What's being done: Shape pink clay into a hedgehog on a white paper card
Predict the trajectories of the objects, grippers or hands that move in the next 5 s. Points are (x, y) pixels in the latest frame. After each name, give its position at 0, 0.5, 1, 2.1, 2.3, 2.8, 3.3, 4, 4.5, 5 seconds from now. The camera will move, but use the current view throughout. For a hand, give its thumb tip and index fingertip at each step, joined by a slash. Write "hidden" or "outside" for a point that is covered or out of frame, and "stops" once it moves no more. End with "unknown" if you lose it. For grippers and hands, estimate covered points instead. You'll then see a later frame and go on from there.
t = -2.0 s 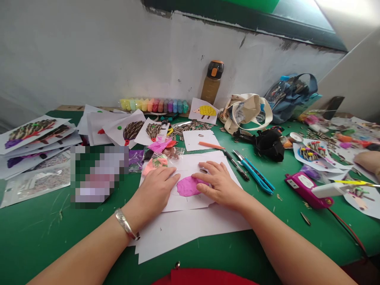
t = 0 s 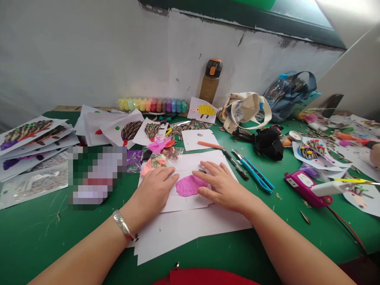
left hand: (168, 183)/(179, 177) (168, 182)/(179, 177) (168, 182)/(179, 177) (169, 182)/(179, 177) (169, 182)/(179, 176) (169, 180)/(180, 173) (187, 196)/(191, 188) (187, 196)/(191, 184) (184, 195)/(186, 181) (185, 195)/(186, 179)
right hand: (197, 190)/(193, 174) (204, 184)/(198, 176) (205, 184)/(198, 176) (198, 205)/(191, 183) (197, 204)/(191, 182) (195, 203)/(190, 185) (198, 198)/(194, 180) (191, 198)/(191, 181) (186, 195)/(185, 176) (185, 196)/(184, 177)

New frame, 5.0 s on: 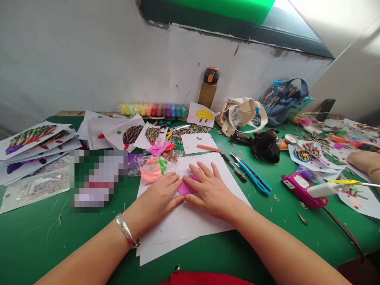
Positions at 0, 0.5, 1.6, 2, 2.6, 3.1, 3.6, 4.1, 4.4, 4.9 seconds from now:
right hand: (185, 198)/(184, 179) (186, 199)/(185, 179) (194, 190)/(192, 167) (197, 188)/(195, 166) (199, 185)/(194, 169) (198, 183)/(194, 167) (197, 181)/(194, 167) (193, 185)/(194, 168) (194, 182)/(193, 168) (183, 192)/(186, 168)

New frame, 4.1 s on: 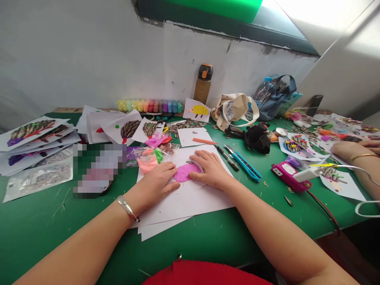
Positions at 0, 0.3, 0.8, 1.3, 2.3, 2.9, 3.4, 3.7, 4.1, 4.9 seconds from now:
plastic bag of peach and green clay: (149, 160) (149, 160) (149, 160) (149, 160) (149, 160) (147, 157) (141, 159) stops
left hand: (180, 182)/(179, 177) (179, 181)/(180, 177) (178, 183)/(179, 175) (178, 183)/(180, 174) (177, 182)/(180, 172) (177, 176)/(179, 168) (173, 176)/(176, 170) (172, 179)/(175, 171) stops
right hand: (189, 174)/(189, 159) (189, 171)/(189, 160) (179, 180)/(182, 160) (180, 179)/(183, 161) (198, 161)/(193, 154) (194, 159)/(189, 164) (197, 159)/(191, 163) (203, 161)/(194, 161) (195, 160)/(190, 164) (207, 167)/(194, 170)

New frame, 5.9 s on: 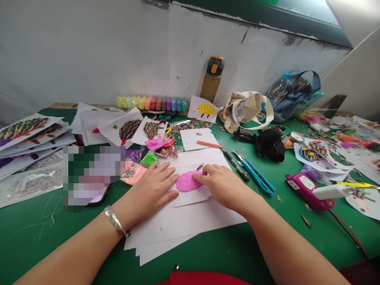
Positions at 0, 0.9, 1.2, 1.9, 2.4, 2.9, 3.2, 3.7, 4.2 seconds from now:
right hand: (212, 182)/(193, 178) (181, 207)/(179, 192) (178, 207)/(176, 187) (180, 201)/(177, 179) (179, 203)/(178, 183) (179, 206)/(177, 185) (180, 207)/(176, 187) (181, 210)/(177, 192) (183, 210)/(179, 194)

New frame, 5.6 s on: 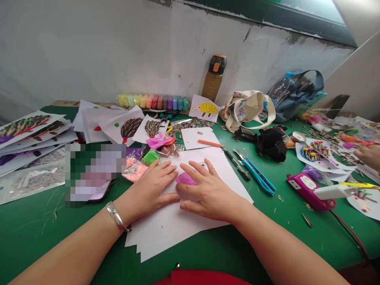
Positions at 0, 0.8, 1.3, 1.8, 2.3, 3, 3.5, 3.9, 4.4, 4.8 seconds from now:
right hand: (181, 205)/(178, 189) (182, 206)/(178, 188) (196, 199)/(191, 185) (194, 211)/(187, 193) (192, 210)/(186, 192) (188, 201)/(185, 183) (181, 197)/(181, 176) (192, 191)/(190, 171) (199, 192)/(195, 180) (201, 192)/(197, 184)

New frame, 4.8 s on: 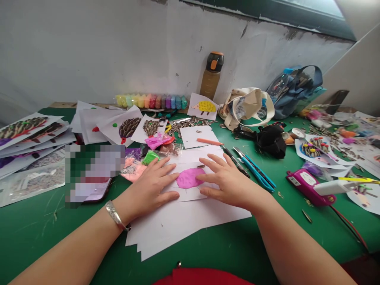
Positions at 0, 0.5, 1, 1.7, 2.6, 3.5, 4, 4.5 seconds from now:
left hand: (178, 194)/(180, 176) (178, 194)/(180, 175) (178, 194)/(180, 175) (177, 194)/(181, 176) (178, 194)/(181, 176) (177, 192)/(181, 176) (176, 190)/(179, 179) (173, 191)/(176, 184)
right hand: (201, 190)/(196, 183) (202, 198)/(197, 189) (200, 201)/(193, 190) (196, 183)/(190, 168) (187, 186)/(183, 167) (205, 166)/(200, 171) (205, 166)/(201, 171) (210, 170)/(202, 172)

